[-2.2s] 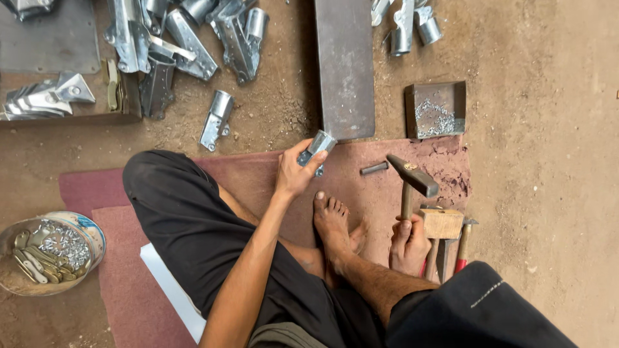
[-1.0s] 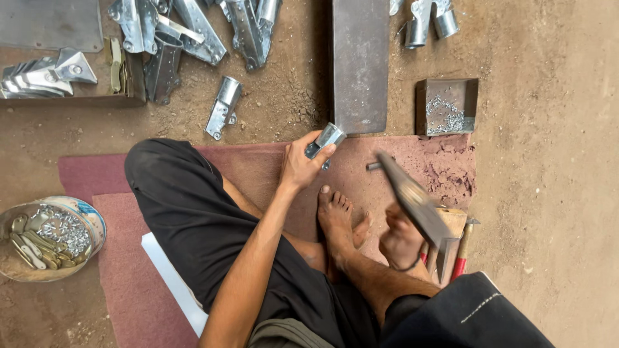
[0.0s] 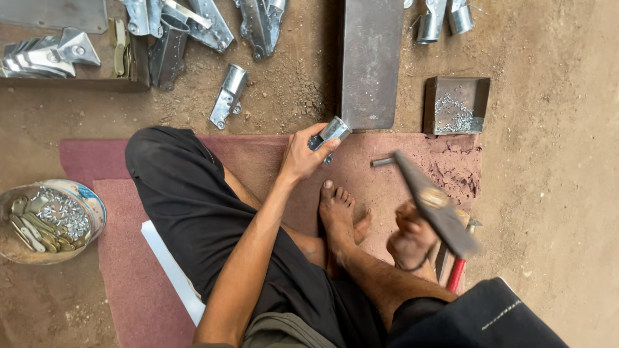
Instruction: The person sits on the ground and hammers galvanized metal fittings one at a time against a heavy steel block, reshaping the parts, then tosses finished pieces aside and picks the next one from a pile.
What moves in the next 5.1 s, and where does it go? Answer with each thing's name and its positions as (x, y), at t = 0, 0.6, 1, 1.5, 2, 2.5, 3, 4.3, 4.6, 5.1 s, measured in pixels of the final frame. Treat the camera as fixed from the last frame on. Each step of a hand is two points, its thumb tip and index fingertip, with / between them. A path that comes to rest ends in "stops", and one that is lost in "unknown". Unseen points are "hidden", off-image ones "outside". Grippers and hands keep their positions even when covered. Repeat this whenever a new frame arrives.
wooden-handled steel hammer: (426, 208) (394, 162) (498, 257) (403, 122) (457, 211) (395, 127) (381, 167) (393, 182) stops
galvanized metal tube fitting: (330, 136) (331, 135) (331, 135) (330, 133) (331, 132) (331, 132) (328, 138) (362, 104) (363, 105) (357, 108)
left hand: (338, 140)/(332, 128) (337, 140)/(331, 128) (338, 140)/(333, 127) (338, 140)/(332, 125) (339, 139)/(332, 124) (339, 138)/(332, 124) (339, 142)/(331, 112) (363, 117)/(369, 83) (358, 122)/(366, 87) (356, 119)/(360, 93)
right hand: (389, 194)/(390, 198) (395, 184)/(402, 185) (445, 206)/(445, 195) (420, 162)/(423, 166) (426, 191)/(423, 182) (417, 161)/(429, 166) (389, 190)/(394, 193) (377, 103)/(384, 114) (371, 104)/(372, 116) (374, 112)/(368, 123)

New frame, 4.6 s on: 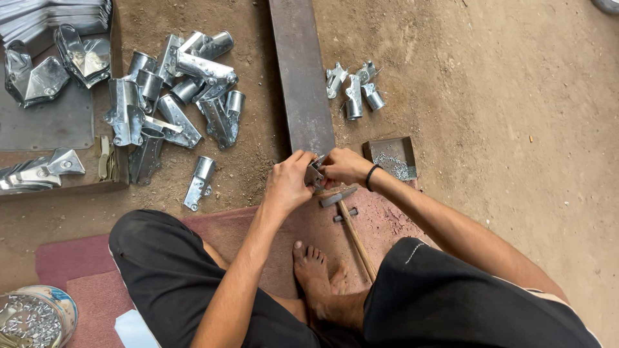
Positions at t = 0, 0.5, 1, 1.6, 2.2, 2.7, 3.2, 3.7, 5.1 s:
wooden-handled steel hammer: (352, 230) (352, 230) (352, 230) (352, 230) (352, 230) (354, 235) (341, 201) (381, 214) (354, 197)
galvanized metal tube fitting: (314, 172) (310, 176) (280, 181) (279, 184) (276, 177) (283, 179) (290, 180) stops
left hand: (312, 185)/(313, 158) (311, 183)/(309, 163) (292, 189)/(284, 162) (291, 190)/(287, 174) (296, 188)/(291, 173) (296, 187)/(295, 173) (298, 186)/(294, 171) (298, 187)/(294, 172) (296, 189)/(289, 167)
right hand: (322, 170)/(325, 179) (324, 175)/(322, 185) (380, 180)/(386, 179) (387, 174)/(390, 173) (308, 179)/(312, 171) (360, 254)/(365, 254) (358, 233)/(356, 240) (370, 238)/(361, 242) (362, 230)/(359, 240)

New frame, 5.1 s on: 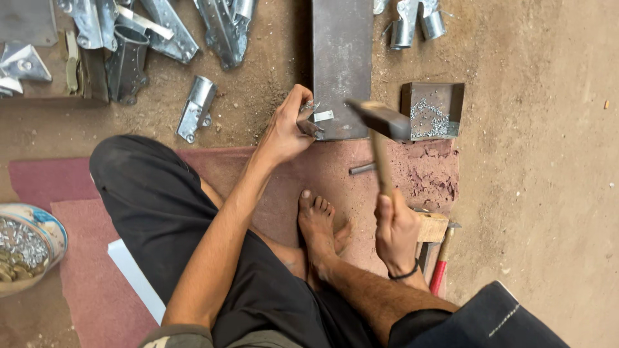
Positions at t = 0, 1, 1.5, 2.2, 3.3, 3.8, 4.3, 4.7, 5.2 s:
wooden-handled steel hammer: (380, 155) (359, 148) (477, 179) (398, 148) (373, 200) (387, 225) stops
galvanized metal tube fitting: (309, 121) (309, 116) (299, 112) (305, 110) (387, 81) stops
galvanized metal tube fitting: (196, 108) (196, 108) (196, 108) (196, 108) (196, 108) (249, 117) (347, 199) (310, 185) (303, 158)
left hand: (311, 132)/(307, 104) (309, 131)/(304, 102) (303, 130)/(300, 98) (308, 116)/(309, 91) (301, 30)/(268, 0) (259, 127)/(244, 108) (352, 197)/(352, 186) (319, 181)/(316, 172) (311, 155)/(306, 147)
right hand: (381, 195)/(374, 203) (367, 182)/(370, 194) (406, 191)/(391, 185) (391, 180)/(385, 186) (369, 226)/(367, 235) (395, 180)/(396, 176) (383, 131)/(346, 166) (414, 112)/(408, 113) (417, 121)/(421, 123)

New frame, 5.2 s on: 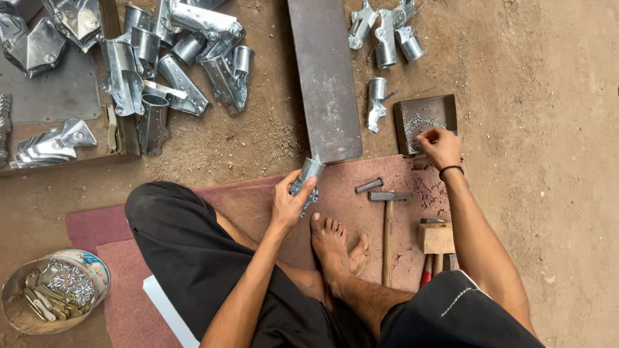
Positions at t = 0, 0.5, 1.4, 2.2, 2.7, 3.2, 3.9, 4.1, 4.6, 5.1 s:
wooden-handled steel hammer: (389, 232) (389, 232) (389, 232) (393, 220) (367, 202) (387, 222) (362, 199) (456, 216) (526, 308) (537, 291)
right hand: (416, 136)/(421, 137) (425, 130)/(425, 128) (314, 166)/(317, 156) (396, 237)/(400, 240) (377, 219)/(374, 222) (377, 225)/(377, 225) (375, 216)/(377, 218) (408, 235)/(393, 232) (410, 227)/(417, 210) (442, 226)/(440, 215)

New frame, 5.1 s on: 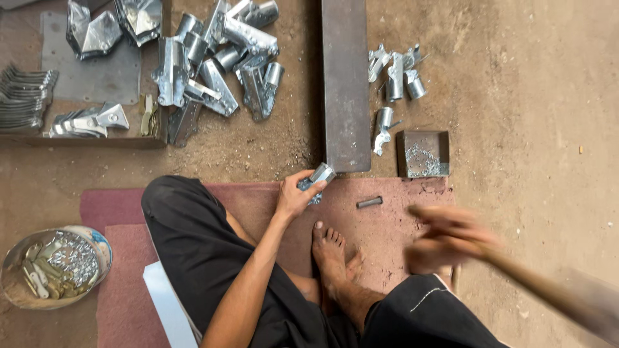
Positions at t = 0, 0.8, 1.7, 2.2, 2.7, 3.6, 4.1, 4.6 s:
wooden-handled steel hammer: (527, 280) (421, 185) (421, 185) (421, 185) (421, 185) (421, 185) (385, 192) (382, 180)
galvanized metal tube fitting: (316, 181) hidden (316, 149) (314, 159) (304, 157) (304, 153) (311, 159) (317, 157)
left hand: (323, 184)/(316, 175) (341, 170)/(354, 131) (325, 163)/(331, 137) (318, 165)/(317, 146) (309, 166)/(310, 147) (322, 167)/(319, 151) (318, 164)/(320, 151) (324, 165)/(321, 150)
right hand: (442, 234)/(440, 225) (351, 164)/(360, 143) (327, 160)/(335, 167) (335, 158)/(329, 172) (410, 169)/(420, 164) (364, 164)/(365, 160) (375, 209)/(387, 200) (385, 228)/(383, 230)

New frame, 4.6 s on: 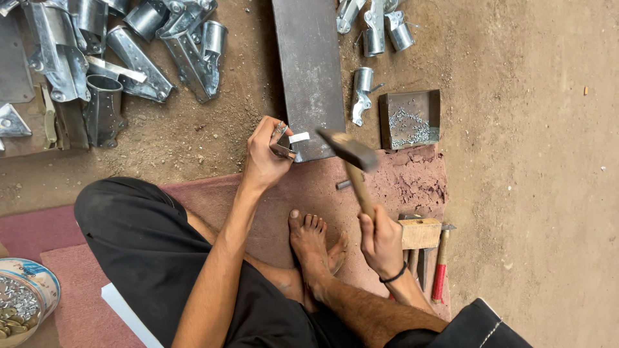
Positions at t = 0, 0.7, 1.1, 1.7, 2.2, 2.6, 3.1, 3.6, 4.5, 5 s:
wooden-handled steel hammer: (356, 179) (402, 208) (388, 189) (380, 169) (379, 172) (379, 217) (368, 232) stops
galvanized metal tube fitting: (282, 141) (286, 142) (288, 143) (295, 141) (312, 122) (395, 44) stops
galvanized metal tube fitting: (191, 67) (191, 67) (191, 67) (191, 67) (191, 67) (191, 67) (156, 62) (329, 219) (286, 189) (287, 180)
left hand: (292, 149)/(286, 134) (290, 151)/(283, 132) (288, 151)/(280, 124) (290, 146)/(288, 121) (338, 131)/(319, 87) (224, 28)/(184, 28) (158, 65)/(151, 49) (344, 221)/(346, 207) (295, 185)/(294, 176) (297, 174)/(294, 172)
right hand: (366, 216)/(364, 216) (379, 230)/(373, 224) (379, 215)/(386, 211) (389, 209)/(376, 216) (380, 201)/(368, 215) (379, 233)/(365, 243) (379, 228)/(381, 227) (368, 155)/(327, 191) (390, 130)/(410, 121) (393, 128)/(393, 124)

